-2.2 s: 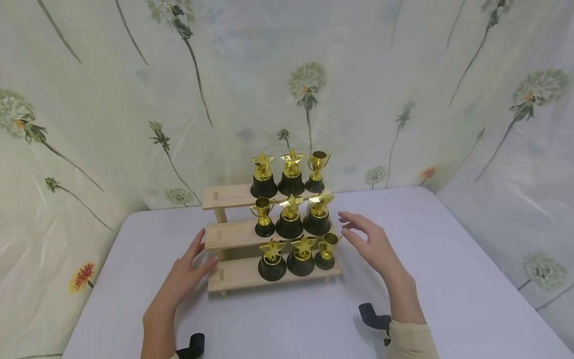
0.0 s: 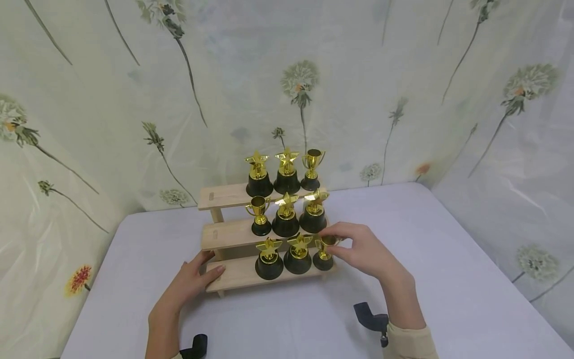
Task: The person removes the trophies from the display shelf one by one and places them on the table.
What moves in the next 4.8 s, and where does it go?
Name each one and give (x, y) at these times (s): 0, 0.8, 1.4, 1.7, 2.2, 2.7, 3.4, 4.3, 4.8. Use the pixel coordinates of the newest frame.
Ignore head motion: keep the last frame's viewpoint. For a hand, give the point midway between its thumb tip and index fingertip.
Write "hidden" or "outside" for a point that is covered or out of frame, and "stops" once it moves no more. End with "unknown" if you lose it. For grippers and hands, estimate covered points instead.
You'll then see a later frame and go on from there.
small gold cup trophy: (324, 252) (333, 248) (337, 241) (334, 236) (337, 229) (335, 225) (333, 221) (333, 212) (331, 211)
right hand: (332, 241) (341, 235) (345, 228) (344, 223) (347, 217) (345, 213) (342, 209) (341, 201) (340, 200)

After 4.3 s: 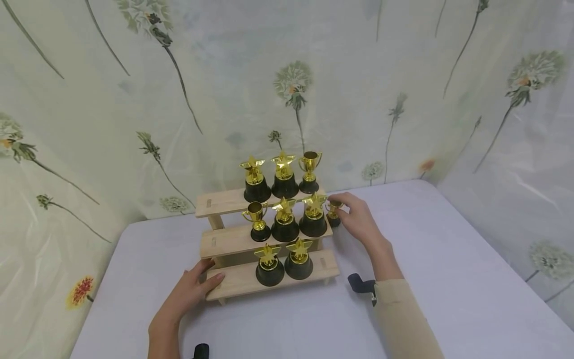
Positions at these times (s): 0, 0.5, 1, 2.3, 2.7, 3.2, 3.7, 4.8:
right hand: (342, 203) (341, 201) (341, 199) (342, 198) (346, 196) (347, 195) (351, 195) (353, 205)

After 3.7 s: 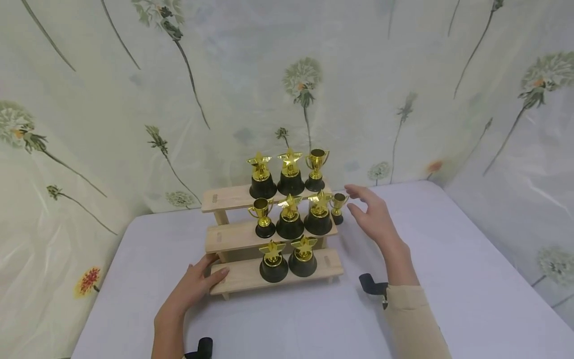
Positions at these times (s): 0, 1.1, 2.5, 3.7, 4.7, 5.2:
gold star trophy: (303, 257) (303, 257) (303, 257) (302, 257) (309, 255) (315, 255)
right hand: (357, 195) (359, 204) (333, 226) (311, 243) (316, 240) (322, 238)

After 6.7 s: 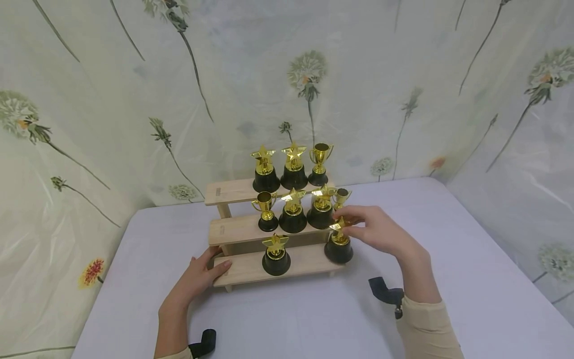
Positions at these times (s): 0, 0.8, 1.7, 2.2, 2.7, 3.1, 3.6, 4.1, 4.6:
gold star trophy: (339, 243) (344, 238) (350, 229) (351, 223) (357, 216) (358, 213) (361, 209) stops
right hand: (346, 223) (354, 219) (361, 211) (364, 207) (369, 200) (371, 198) (373, 195) stops

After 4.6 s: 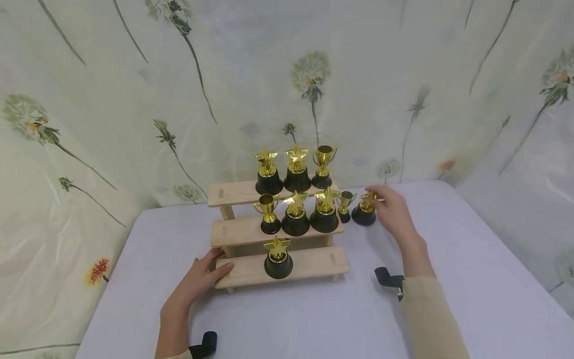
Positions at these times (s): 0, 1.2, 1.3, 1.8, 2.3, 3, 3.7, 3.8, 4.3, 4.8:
right hand: (378, 194) (376, 191) (375, 190) (376, 190) (383, 187) (382, 181) (376, 180) (374, 180) (365, 184) (358, 189)

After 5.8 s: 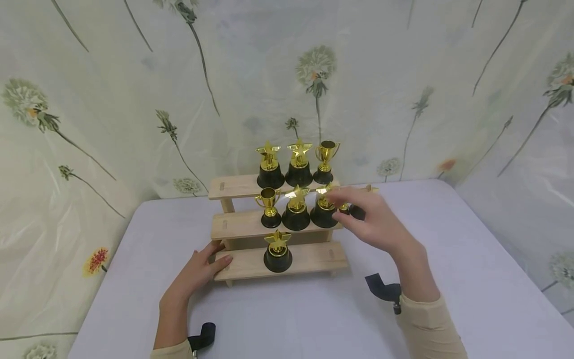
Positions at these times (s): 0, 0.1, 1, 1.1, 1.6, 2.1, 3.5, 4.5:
right hand: (339, 207) (334, 209) (316, 229) (314, 230) (304, 232) (296, 235) (288, 235) (298, 230)

